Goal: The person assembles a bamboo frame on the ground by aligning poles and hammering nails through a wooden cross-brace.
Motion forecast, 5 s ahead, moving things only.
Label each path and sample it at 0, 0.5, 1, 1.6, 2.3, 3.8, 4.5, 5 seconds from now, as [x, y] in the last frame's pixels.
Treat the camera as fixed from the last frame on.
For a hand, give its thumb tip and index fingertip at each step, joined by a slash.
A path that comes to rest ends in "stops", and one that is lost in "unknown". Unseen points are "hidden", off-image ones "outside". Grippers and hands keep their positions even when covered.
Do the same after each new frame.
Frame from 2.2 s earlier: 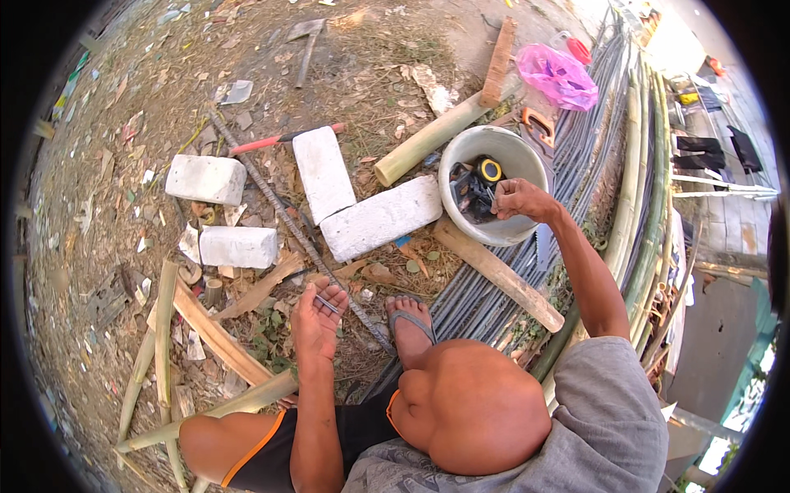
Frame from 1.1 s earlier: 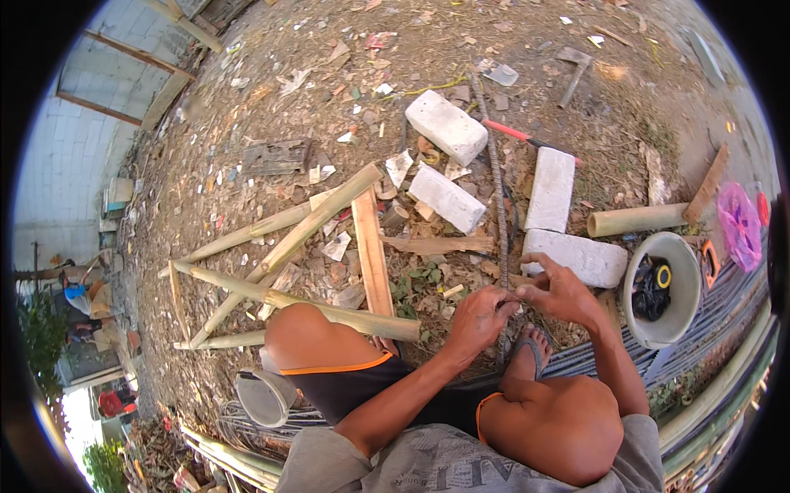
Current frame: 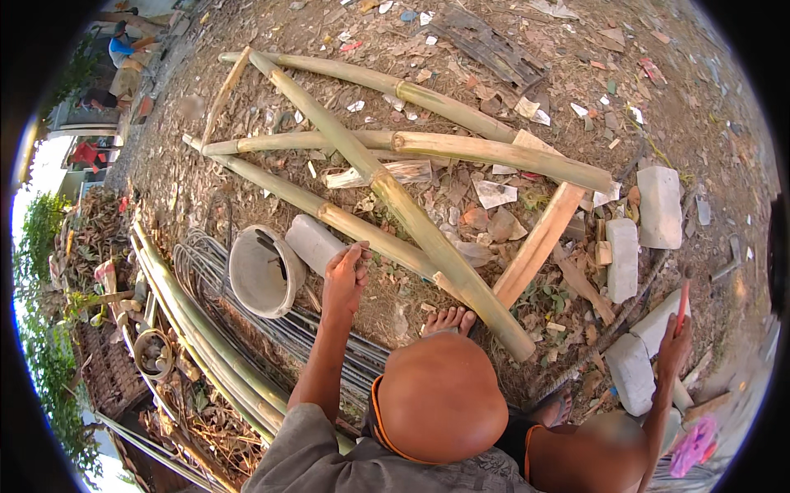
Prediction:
red-handled hammer: [684, 299] [607, 342] [586, 342] stops
left hand: [357, 246]/[365, 244] [370, 227]/[379, 220] [355, 188]/[378, 199] [382, 171]/[394, 184] [398, 166]/[397, 173] [396, 166]/[386, 176] [402, 170]/[396, 180] [411, 167]/[402, 181]
right hand: [674, 315]/[680, 315] [613, 371]/[627, 362] [541, 344]/[551, 325] [516, 345]/[520, 337] [515, 343]/[523, 334] [499, 335]/[511, 335] [510, 340]/[516, 339] [510, 331]/[517, 330]

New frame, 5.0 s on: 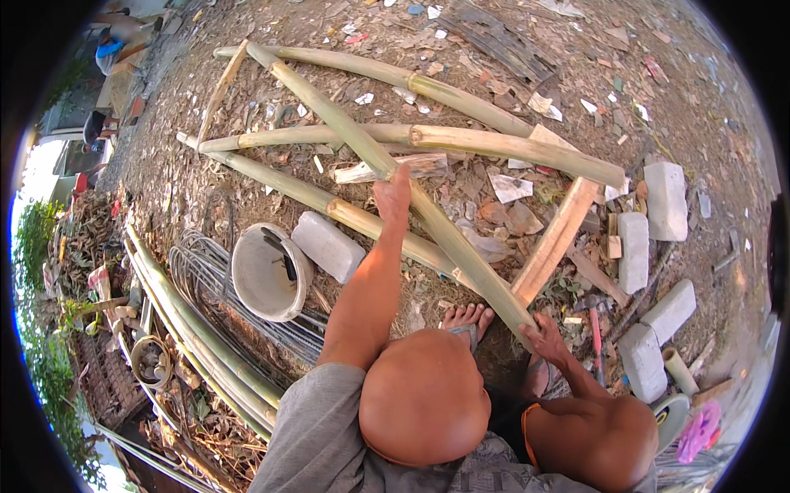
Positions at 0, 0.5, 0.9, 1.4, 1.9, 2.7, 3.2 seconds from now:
handful of nails: hidden hidden [337, 216] [492, 185] [475, 177] [534, 155] hidden
left hand: [407, 164]/[396, 180] [385, 168]/[379, 173] [354, 201]/[355, 188] [496, 164]/[499, 160] [473, 158]/[482, 158] [539, 133]/[542, 134] [575, 144]/[566, 144]
right hand: [518, 326]/[523, 324] [516, 331]/[520, 321] [595, 319]/[604, 316] [581, 337]/[593, 331] [618, 275]/[619, 269] [607, 179]/[611, 186] [596, 178]/[600, 185]

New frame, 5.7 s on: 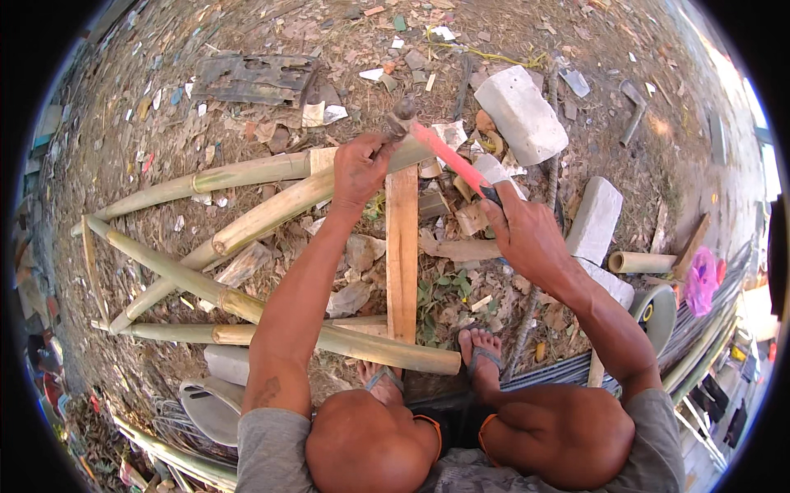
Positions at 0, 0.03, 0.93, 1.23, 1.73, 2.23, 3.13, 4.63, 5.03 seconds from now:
red-handled hammer: [454, 161] [455, 152] [454, 126] [458, 102] [457, 126] [456, 159] [470, 134] [470, 273] [462, 295]
green bamboo pole: [235, 302] [235, 302] [235, 302] [235, 302] [235, 302] [235, 302] [235, 302] [237, 271] [222, 310]
left hand: [396, 144]/[391, 140] [397, 143]/[392, 139] [395, 144]/[390, 142] [395, 145]/[390, 144] [371, 139]/[380, 125] [361, 133]/[373, 113] [353, 134]/[359, 109] [242, 276]/[255, 275] [239, 295]/[258, 291]
right hand: [490, 202]/[503, 194] [491, 199]/[504, 191] [485, 193]/[502, 187] [493, 187]/[509, 181] [487, 199]/[501, 191] [490, 202]/[501, 194] [480, 204]/[495, 200] [488, 289]/[485, 275] [436, 355]/[434, 342]

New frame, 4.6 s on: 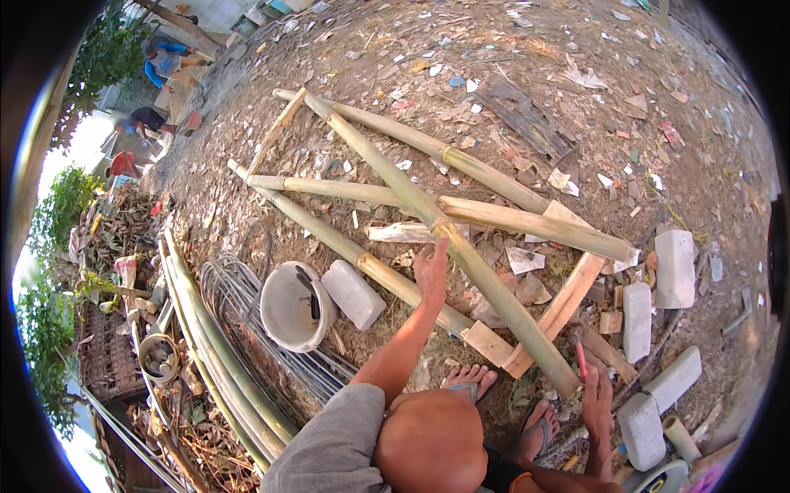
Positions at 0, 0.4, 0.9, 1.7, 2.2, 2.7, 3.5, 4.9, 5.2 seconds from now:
red-handled hammer: [581, 360] [566, 369] stops
green bamboo pole: [444, 230] [410, 244] [436, 254] [418, 250] [418, 246] [429, 244] [418, 241] [422, 236] [426, 235]
left hand: [443, 236]/[444, 246] [426, 246]/[434, 258] [424, 243]/[435, 256] [426, 248]/[435, 262] [421, 240]/[426, 262] [423, 236]/[421, 261] [414, 238]/[417, 263] [425, 239]/[432, 264] [427, 235]/[440, 263]
right hand: [593, 373]/[594, 365] [525, 398]/[526, 390] [522, 394]/[524, 386] [506, 409]/[530, 391] [506, 398]/[527, 381] [505, 394]/[522, 373] [505, 396]/[520, 376] [513, 403]/[527, 381] [518, 394]/[532, 373]

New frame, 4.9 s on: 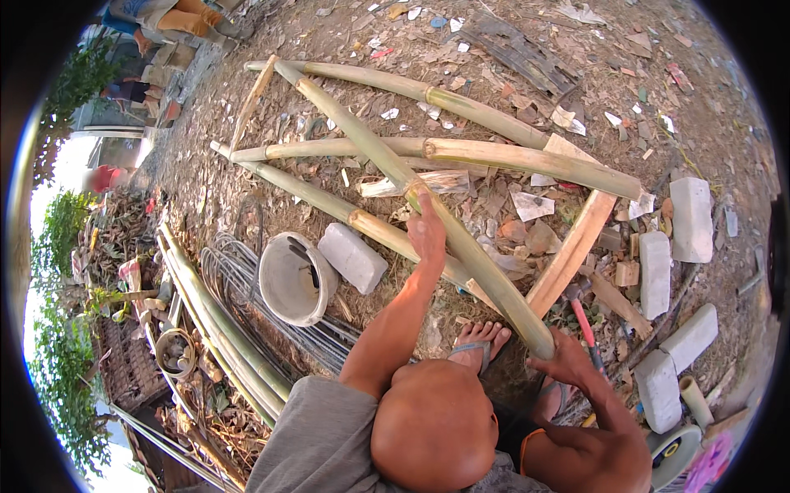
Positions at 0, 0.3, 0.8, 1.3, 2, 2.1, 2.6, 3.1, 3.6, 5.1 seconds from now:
red-handled hammer: [584, 324] [584, 324] [584, 324] [584, 324] [584, 324] [578, 324] [600, 328] [607, 336] [639, 398] hidden
handful of nails: hidden hidden hidden hidden [420, 278] [418, 277] [439, 260] [431, 255] hidden hidden
green bamboo pole: [416, 190] [419, 187] [406, 176] [416, 180] [311, 94] stops
left hand: [421, 192]/[432, 218] [423, 187]/[441, 216] [419, 179]/[427, 204] [424, 181]/[435, 211] [412, 262]/[416, 254] [418, 262]/[423, 255] [430, 238]/[436, 234] [423, 237]/[429, 232] [375, 266]/[373, 273] [181, 387]/[196, 388]
right hand: [531, 364]/[544, 338] [535, 353]/[548, 329] [532, 345]/[541, 321] [540, 348]/[551, 323] [591, 378]/[606, 367] [588, 377]/[603, 365] [596, 375]/[602, 372] [585, 385]/[586, 387] [598, 468]/[598, 471] unknown

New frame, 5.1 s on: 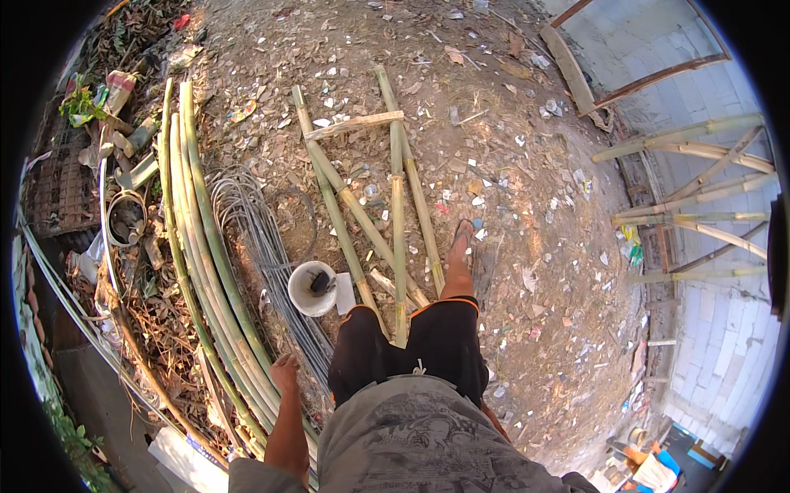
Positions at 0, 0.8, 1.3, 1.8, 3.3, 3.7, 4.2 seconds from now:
red-handled hammer: hidden [592, 181] [513, 84] [416, 80] [319, 133] [307, 132] [314, 131]
left hand: [295, 355]/[293, 352] [389, 221]/[385, 224] [464, 263]/[462, 269] [398, 164]/[399, 171] [313, 148]/[311, 151] stops
right hand: [478, 397]/[472, 410] [596, 205]/[604, 212] [535, 91]/[546, 87] [436, 75]/[446, 71] [336, 121]/[338, 116] stops

